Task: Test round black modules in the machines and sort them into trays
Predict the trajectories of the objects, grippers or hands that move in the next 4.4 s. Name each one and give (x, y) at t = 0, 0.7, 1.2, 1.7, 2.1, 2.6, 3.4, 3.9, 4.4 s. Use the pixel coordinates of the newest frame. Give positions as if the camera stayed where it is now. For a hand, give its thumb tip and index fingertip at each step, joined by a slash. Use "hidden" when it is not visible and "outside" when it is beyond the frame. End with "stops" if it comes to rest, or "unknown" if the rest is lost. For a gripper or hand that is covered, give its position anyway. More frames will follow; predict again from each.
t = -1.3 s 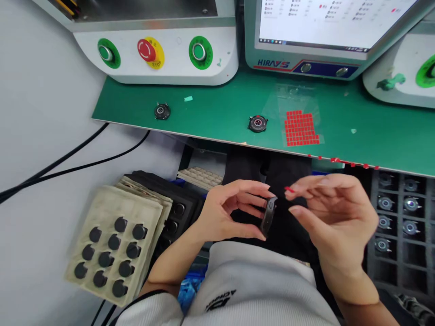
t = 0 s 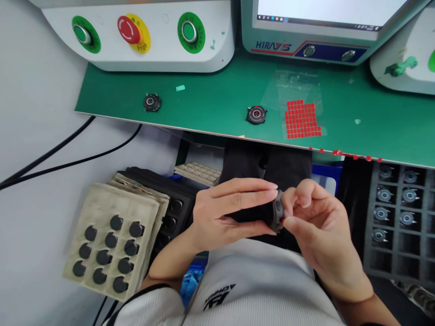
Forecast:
round black module: (277, 211) (249, 186) (253, 192) (265, 197) (281, 204) (292, 206) (287, 220) (283, 221) (290, 216)
small red sticker: (283, 220) (247, 176) hidden hidden hidden hidden hidden hidden hidden
left hand: (279, 232)/(285, 196) (249, 183)/(260, 186) (261, 187)/(266, 190) (274, 202)/(279, 198) (288, 211)/(297, 196) (293, 210)/(302, 194) (288, 193)/(291, 205) (285, 196)/(289, 204) (289, 193)/(298, 209)
right hand: (281, 218)/(302, 209) (300, 192)/(309, 191) (290, 200)/(303, 200) (274, 200)/(261, 178) (286, 201)/(273, 185) (297, 193)/(287, 193) (276, 236)/(325, 228) (284, 243)/(309, 227) (287, 244)/(330, 203)

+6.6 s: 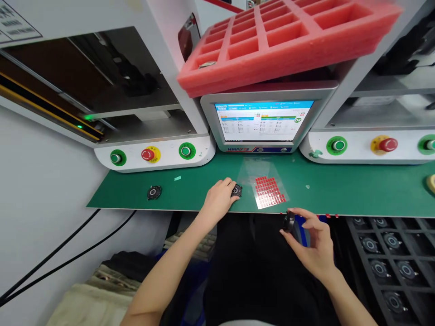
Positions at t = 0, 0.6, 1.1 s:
round black module: (290, 222) (291, 179) (289, 178)
round black module: (236, 190) (240, 182) (244, 181)
left hand: (237, 197)/(238, 190) (244, 177)/(246, 180) (247, 180)/(243, 178)
right hand: (285, 230)/(301, 227) (291, 185)/(292, 176) (285, 184)/(287, 173)

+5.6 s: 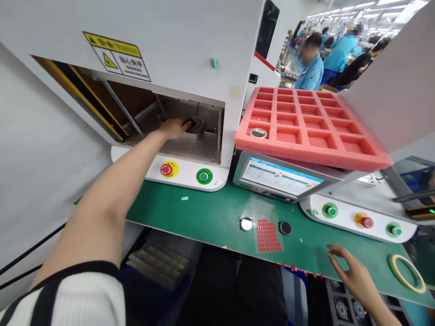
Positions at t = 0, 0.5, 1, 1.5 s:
round black module: (189, 123) (200, 164) (215, 215) hidden
left hand: (192, 118)/(185, 115) (196, 111)/(183, 114) (208, 220)/(224, 207) (225, 220)/(231, 211)
right hand: (329, 256)/(328, 250) (348, 225)/(350, 228) (367, 160)/(359, 164) (386, 173)/(382, 175)

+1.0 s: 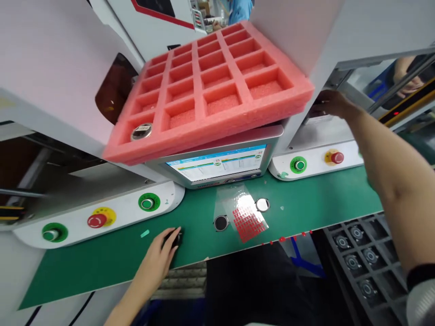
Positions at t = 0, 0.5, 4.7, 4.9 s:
round black module: hidden (336, 92) (301, 214) (301, 214)
left hand: (175, 245)/(181, 226) (192, 236)/(195, 222) (168, 250)/(175, 233) (174, 250)/(181, 235)
right hand: (319, 89)/(314, 98) (339, 96)/(338, 100) unknown

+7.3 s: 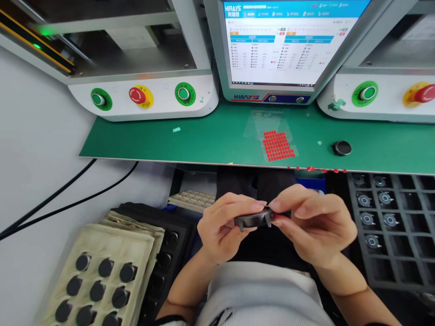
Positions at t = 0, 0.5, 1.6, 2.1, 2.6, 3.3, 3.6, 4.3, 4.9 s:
round black module: (254, 219) (256, 220) (225, 163) (242, 167) (305, 188) (410, 239) (406, 240) (397, 242) (397, 242)
round black module: (342, 148) (342, 148) (342, 148) (342, 148) (342, 148) (342, 148) (342, 148) (276, 187) (266, 207)
small red sticker: hidden (274, 217) hidden hidden (272, 231) (281, 213) (268, 214) (240, 223) (230, 257)
left hand: (258, 227)/(261, 206) (256, 227)/(257, 209) (229, 169)/(227, 154) (245, 167)/(245, 158) (297, 192)/(287, 184) (305, 189)/(299, 188) (296, 188)/(290, 189) (283, 189)/(289, 187) (263, 210)/(269, 200)
right hand: (271, 220)/(295, 221) (276, 224)/(304, 250) (237, 236)/(262, 233) (243, 234)/(256, 209) (298, 199)/(299, 181) (400, 239)/(400, 238) (388, 197)/(383, 192) (287, 206)/(296, 168) (281, 211)/(293, 210)

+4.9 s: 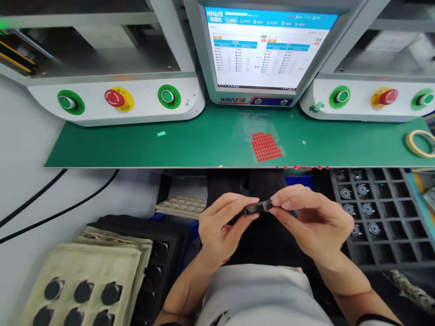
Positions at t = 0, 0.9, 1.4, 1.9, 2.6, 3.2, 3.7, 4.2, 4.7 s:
round black module: (258, 207) (264, 216) (265, 215) (262, 216) (220, 179) (217, 166) (281, 201) (378, 256) (375, 245)
small red sticker: (224, 263) hidden hidden hidden (221, 242) (234, 243) (244, 243) (268, 235) (258, 228)
small red sticker: hidden hidden hidden hidden (261, 232) (228, 232) (241, 250) (264, 240) (255, 234)
left hand: (254, 212)/(259, 201) (260, 219)/(268, 205) (262, 219)/(265, 207) (261, 216)/(265, 206) (221, 185)/(220, 178) (219, 171)/(214, 163) (280, 204)/(266, 198) (298, 205)/(292, 203) (285, 193)/(285, 190)
right hand: (272, 211)/(282, 209) (279, 218)/(300, 233) (287, 214)/(303, 245) (277, 220)/(298, 230) (267, 224)/(290, 250) (225, 237)/(250, 235) (278, 203)/(278, 185) (387, 247)/(382, 245) (367, 235)/(362, 232)

